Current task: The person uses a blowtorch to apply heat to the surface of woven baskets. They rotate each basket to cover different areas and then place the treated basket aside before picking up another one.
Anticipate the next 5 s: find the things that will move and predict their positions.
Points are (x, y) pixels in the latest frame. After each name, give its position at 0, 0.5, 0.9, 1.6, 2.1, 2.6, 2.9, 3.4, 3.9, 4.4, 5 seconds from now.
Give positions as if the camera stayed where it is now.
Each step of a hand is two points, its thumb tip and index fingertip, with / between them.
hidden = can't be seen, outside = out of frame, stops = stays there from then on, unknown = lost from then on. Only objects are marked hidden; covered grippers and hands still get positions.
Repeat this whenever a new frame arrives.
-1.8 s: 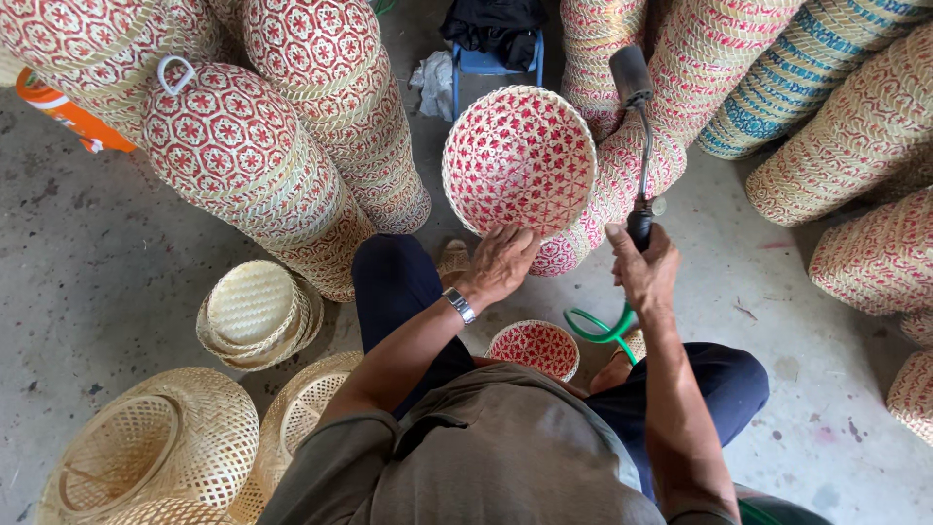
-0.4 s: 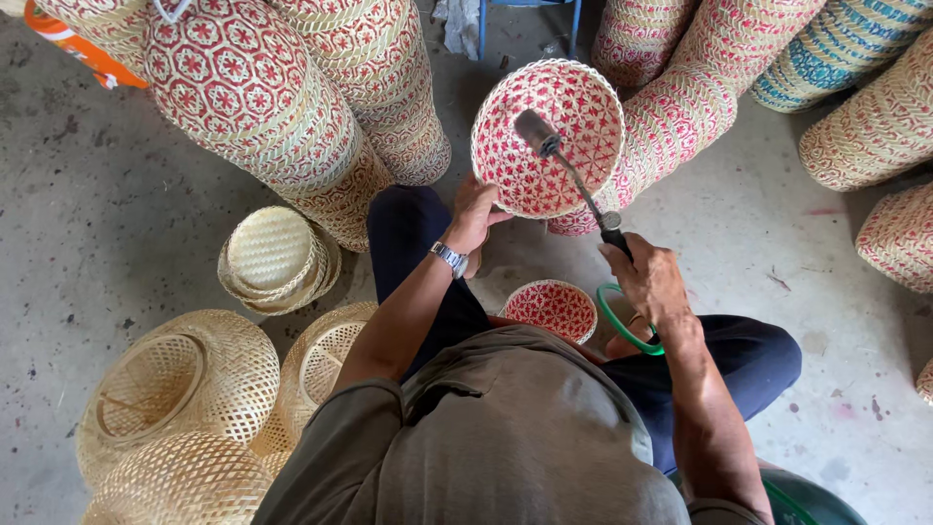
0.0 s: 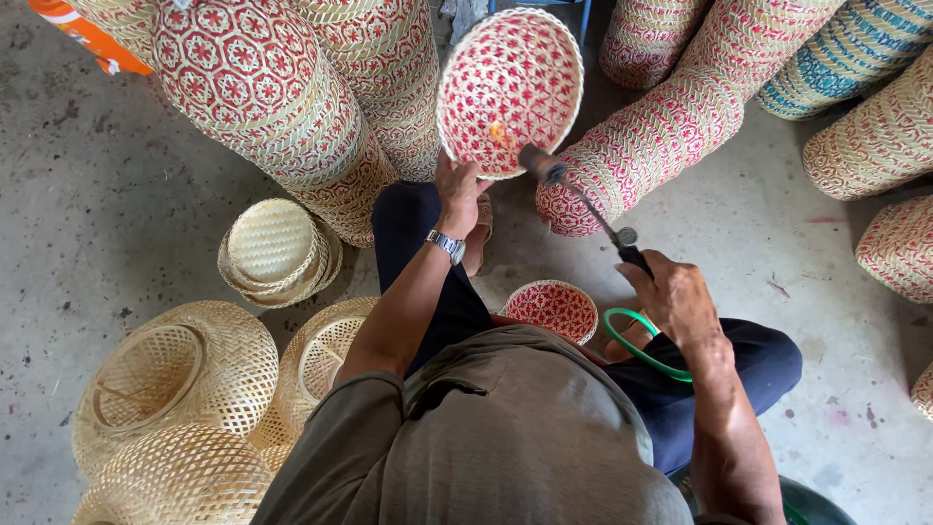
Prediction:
blowtorch with green hose: (598, 216) (635, 195) (675, 173) (612, 174) (694, 173) (664, 159) (709, 147) (719, 135) (698, 204) (690, 206) (749, 189)
red-patterned woven basket: (509, 95) (508, 93) (527, 109) (562, 123) (548, 130) (542, 123) (551, 111) (603, 151) (603, 225) (604, 220) (589, 165)
left hand: (476, 162)/(462, 140) (478, 164)/(464, 146) (477, 159)/(478, 148) (504, 163)/(509, 155) (489, 143)/(485, 129) (478, 115)/(475, 123) (498, 152)/(504, 142) (533, 201)/(540, 184) (536, 228)/(552, 232) (541, 216)/(558, 204) (526, 150)/(524, 169)
right hand: (622, 269)/(634, 267) (649, 251)/(662, 258) (685, 236)/(691, 248) (626, 224)/(637, 236) (710, 238)/(711, 259) (690, 219)/(695, 251) (699, 214)/(699, 239) (664, 193)/(676, 208) (660, 260)/(663, 268) (657, 255)/(657, 259) (715, 236)/(712, 242)

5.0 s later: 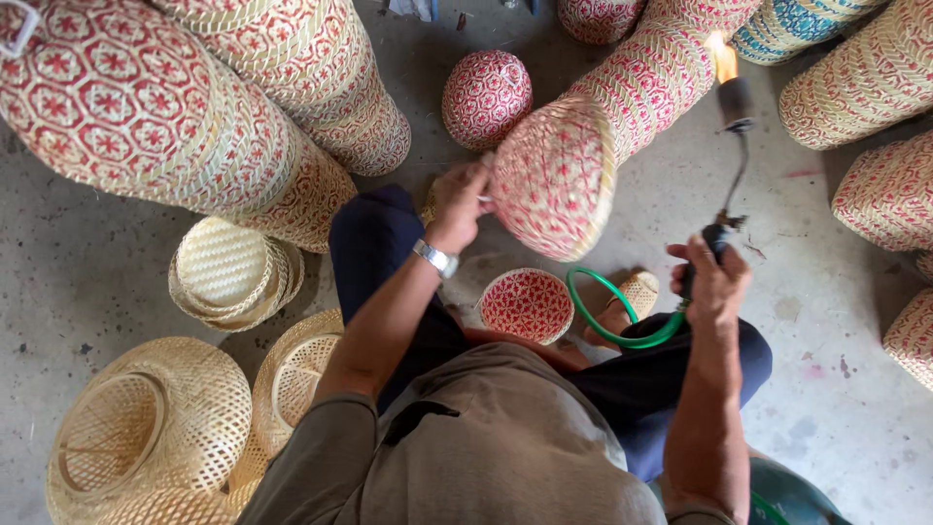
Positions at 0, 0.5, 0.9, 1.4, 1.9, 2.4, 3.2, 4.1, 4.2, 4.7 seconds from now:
blowtorch with green hose: (732, 187) (845, 157) (836, 174) (840, 166) (829, 155) (897, 204) (820, 178) (685, 193) (688, 180) (674, 208)
red-patterned woven basket: (554, 178) (482, 37) (481, 55) (474, 53) (477, 86) stops
red-patterned woven basket: (526, 306) (526, 306) (526, 306) (526, 306) (526, 306) (539, 283) (532, 254) (531, 115) (535, 112) (507, 87)
left hand: (487, 158)/(487, 177) (474, 19)/(467, 2) (485, 34)/(490, 29) (474, 70)/(454, 17) (522, 319)/(500, 281) (548, 295)/(571, 258) (494, 244)/(494, 225) (479, 153)/(472, 135) (479, 153)/(474, 132) (451, 129)/(452, 116)
right hand: (696, 239)/(693, 245) (782, 207)/(776, 216) (794, 191)/(788, 204) (787, 199)/(783, 209) (779, 211)/(772, 222) (845, 236)/(836, 247) (797, 221)/(779, 242) (697, 260)/(695, 290) (699, 254)/(695, 282) (694, 267)/(690, 302)

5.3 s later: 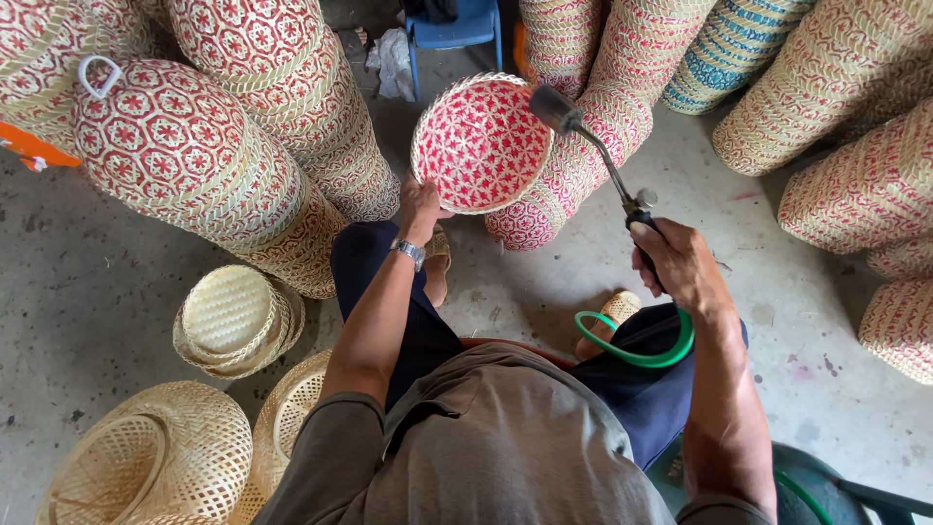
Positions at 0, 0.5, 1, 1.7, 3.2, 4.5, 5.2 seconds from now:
blowtorch with green hose: (614, 175) (591, 208) (636, 163) (652, 166) (573, 197) (564, 238) (556, 236)
red-patterned woven basket: (483, 144) (466, 135) (534, 182) (547, 233) (494, 181) (516, 218) (461, 155)
left hand: (434, 177)/(431, 162) (444, 189)/(439, 180) (514, 242)/(520, 230) (489, 199)/(478, 212) (453, 224)/(442, 202) (467, 241)/(468, 225) (435, 206)/(417, 191)
right hand: (637, 227)/(640, 261) (611, 247)/(618, 279) (591, 225)/(620, 234) (649, 222)/(650, 235) (591, 254)/(602, 261) (595, 283)/(600, 288) (580, 316)/(584, 288)

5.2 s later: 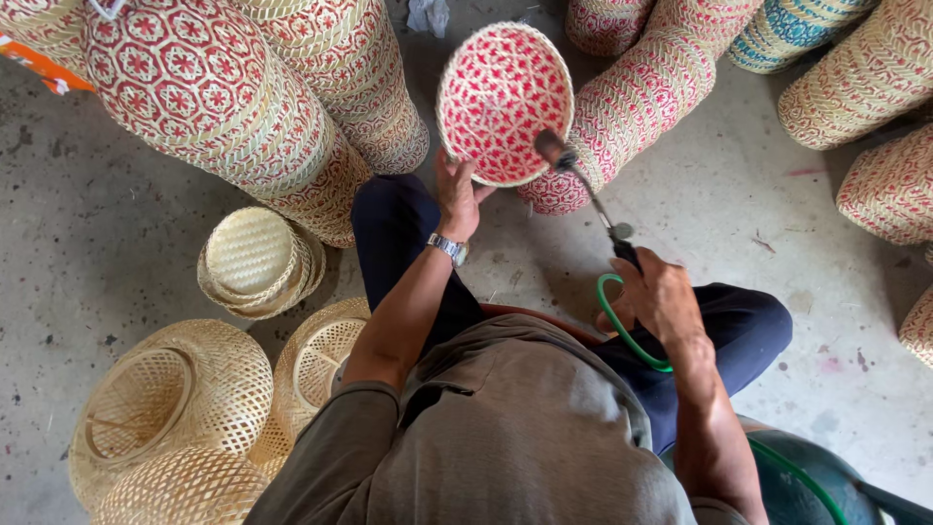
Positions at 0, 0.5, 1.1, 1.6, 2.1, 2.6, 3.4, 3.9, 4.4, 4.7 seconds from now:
blowtorch with green hose: (598, 206) (636, 163) (657, 172) (674, 177) (648, 176) (668, 165) (667, 172) (644, 178) (641, 173) (660, 156)
red-patterned woven basket: (504, 105) (523, 127) (509, 117) (511, 87) (503, 100) (495, 116) (483, 83) (480, 60) (480, 60) (482, 52)
left hand: (470, 160)/(451, 141) (472, 155)/(464, 129) (444, 87)/(445, 61) (482, 27)/outside (498, 83)/(483, 33) (460, 87)/(466, 82) (394, 86)/(413, 72) (400, 96)/(422, 81) (406, 72)/(415, 61) (417, 58)/(421, 44)
right hand: (612, 294)/(621, 265) (653, 221)/(655, 244) (690, 234)/(687, 262) (703, 232)/(694, 262) (674, 228)/(673, 255) (695, 216)/(696, 249) (696, 225)/(691, 256) (669, 230)/(665, 257) (668, 226)/(666, 254) (681, 212)/(679, 241)

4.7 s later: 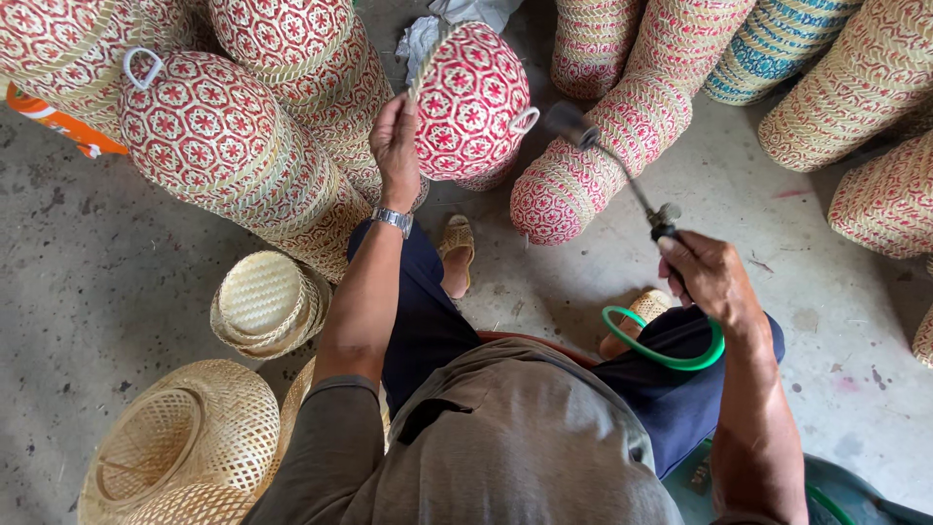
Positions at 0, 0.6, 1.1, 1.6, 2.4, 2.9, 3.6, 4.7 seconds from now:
blowtorch with green hose: (639, 191) (657, 188) (673, 164) (676, 132) (676, 134) (692, 143) (704, 141) (644, 198)
red-patterned woven basket: (469, 102) (484, 125) (463, 141) (462, 95) (468, 112) (464, 120) stops
red-patterned woven basket: hidden hidden hidden hidden hidden hidden (559, 177) (529, 241)
small stack of nested red-patterned baskets: (553, 204) (553, 204) (553, 204) (553, 204) (553, 204) (553, 204) (560, 207) (594, 213)
left hand: (410, 110)/(414, 97) (425, 119)/(433, 107) (409, 143)/(413, 134) (413, 106)/(416, 102) (484, 119)/(457, 75) (548, 220)/(548, 177) (559, 219)/(561, 181) (563, 244)/(561, 257)
right hand: (663, 243)/(663, 271) (686, 235)/(685, 267) (689, 213)/(687, 242) (685, 174)/(675, 199) (686, 175)/(675, 195) (689, 185)/(682, 204) (689, 187)/(688, 206) (597, 254)/(635, 262)

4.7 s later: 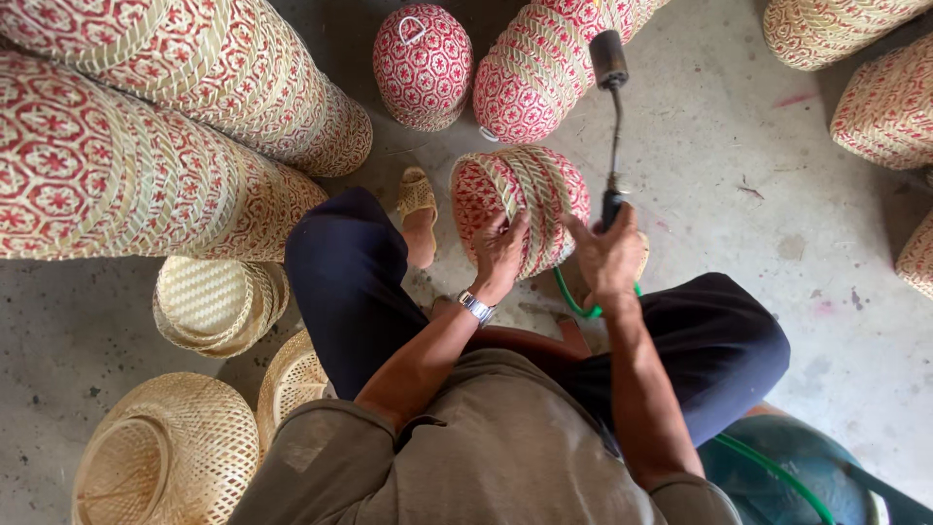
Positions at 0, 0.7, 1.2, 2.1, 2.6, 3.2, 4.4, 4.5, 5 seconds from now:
blowtorch with green hose: (615, 150) (608, 162) (592, 182) (566, 211) (574, 205) (535, 225) (563, 174) (568, 188) (564, 201)
red-patterned woven basket: (488, 211) (458, 118) (391, 102) (362, 88) (359, 93) (378, 48) (382, 84) (390, 88) (374, 59)
small stack of nested red-patterned baskets: (542, 204) (424, 370) stops
left hand: (526, 211)/(525, 226) (461, 161)/(469, 156) (309, 83)/(319, 105) (243, 94)/(271, 80) (248, 98)/(277, 84) (293, 94)/(309, 65) (321, 94)/(333, 71) (323, 97)/(336, 74) (295, 95)/(310, 76)
right hand: (564, 221)/(607, 224) (592, 214)/(606, 222) (619, 236)/(628, 264) (601, 260)/(612, 291) (608, 257)/(616, 289) (579, 277)/(593, 295) (595, 247)/(607, 256) (602, 242)/(614, 262) (598, 260)/(608, 279)

